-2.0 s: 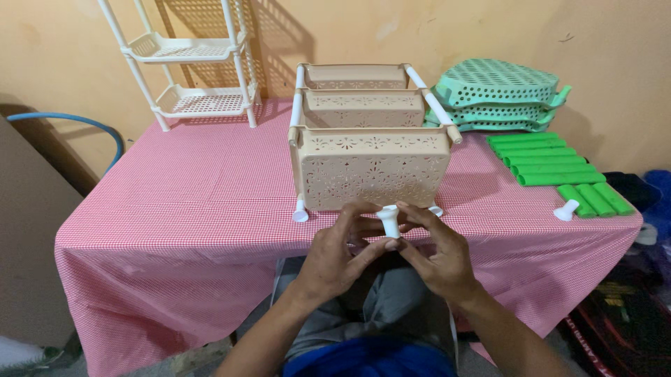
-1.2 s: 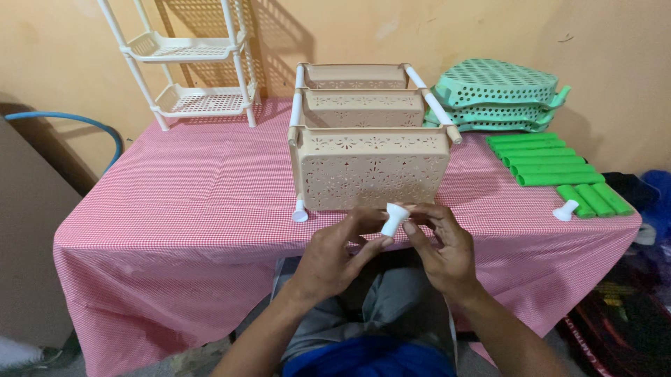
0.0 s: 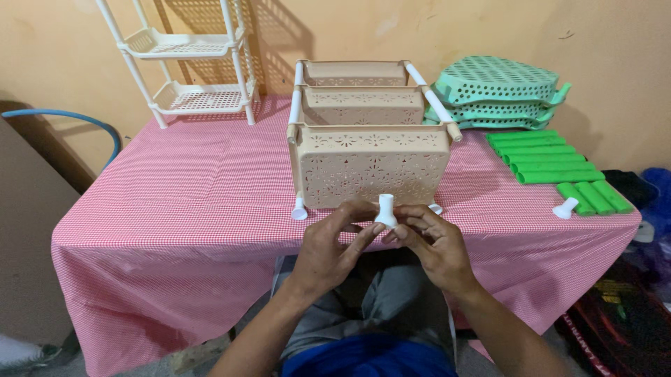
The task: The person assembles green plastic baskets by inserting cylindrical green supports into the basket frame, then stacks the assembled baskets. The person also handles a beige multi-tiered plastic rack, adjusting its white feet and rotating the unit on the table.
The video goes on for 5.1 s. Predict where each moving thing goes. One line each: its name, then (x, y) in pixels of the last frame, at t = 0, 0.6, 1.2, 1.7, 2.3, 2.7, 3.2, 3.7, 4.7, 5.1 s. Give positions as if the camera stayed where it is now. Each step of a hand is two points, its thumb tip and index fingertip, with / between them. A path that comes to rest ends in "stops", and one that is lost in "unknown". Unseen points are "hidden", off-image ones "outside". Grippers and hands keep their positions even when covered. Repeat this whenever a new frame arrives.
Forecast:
white flared plastic foot: (386, 210) (393, 210) (396, 227) (381, 224) (393, 221) (445, 207) (562, 182) (559, 188) (557, 194) (555, 196)
left hand: (379, 230)/(376, 209) (378, 232)/(375, 209) (384, 234)/(375, 210) (381, 237)/(384, 198) (388, 247)/(396, 199) (446, 230)/(438, 189) (557, 196)/(557, 173) (552, 193)/(553, 183) (553, 196)/(552, 186) (553, 184)/(556, 177)
right hand: (398, 229)/(393, 212) (399, 230)/(394, 212) (401, 233)/(398, 217) (392, 242)/(396, 222) (391, 234)/(399, 197) (452, 217)/(452, 191) (569, 184)/(573, 170) (563, 187)/(564, 178) (563, 190)/(564, 183) (575, 172)/(579, 165)

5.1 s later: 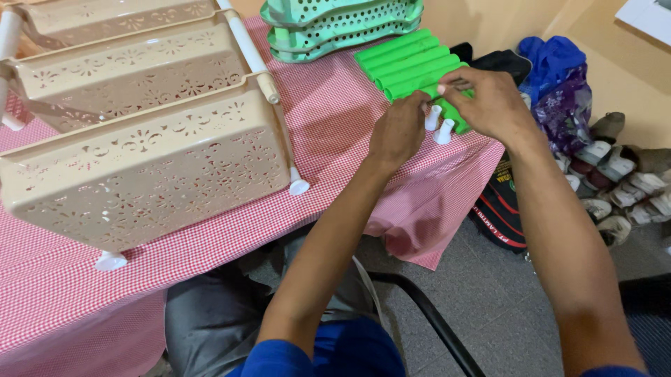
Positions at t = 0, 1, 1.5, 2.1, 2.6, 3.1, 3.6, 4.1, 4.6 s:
beige three-tier plastic rack: (142, 124) (142, 124) (142, 124) (142, 124) (143, 117) (125, 86) (125, 91) (134, 95) (132, 98)
white flared plastic foot: (110, 260) (110, 260) (110, 260) hidden hidden hidden outside outside outside
left hand: (424, 109)/(426, 99) (230, 197)/(221, 145) (192, 222)/(152, 187) (168, 206)/(17, 195) (157, 203)/(14, 185) (137, 142)/outside (153, 110)/outside (208, 116)/(130, 17) (195, 198)/(73, 198)
right hand: (441, 91)/(445, 80) (226, 175)/(202, 138) (202, 204)/(172, 170) (237, 182)/(226, 116) (226, 200)/(198, 122) (219, 181)/(228, 106) (205, 204)/(213, 143) (213, 205)/(226, 149) (188, 157)/(178, 101)

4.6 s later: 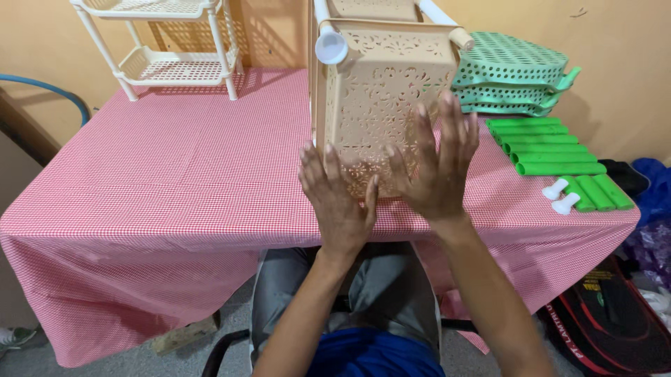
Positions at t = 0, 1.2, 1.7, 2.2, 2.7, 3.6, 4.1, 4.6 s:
beige three-tier plastic rack: (384, 99) (369, 105) (368, 109) (359, 108) stops
white flared plastic foot: (330, 45) (472, 93) (462, 119) (461, 118) (461, 118) (462, 128) (443, 169) (378, 216)
left hand: (378, 177)/(327, 148) (335, 150)/(355, 83) (325, 133)/(356, 92) (322, 135)/(356, 92) (434, 174)/(445, 98) (440, 157)/(450, 95) (426, 200)/(428, 147) (366, 240)/(372, 192)
right hand: (388, 148)/(419, 109) (403, 163)/(441, 129) (398, 183)/(431, 151) (407, 183)/(434, 148) (447, 150)/(476, 119) (449, 139)/(475, 121) (438, 187)/(453, 165) (380, 232)/(386, 211)

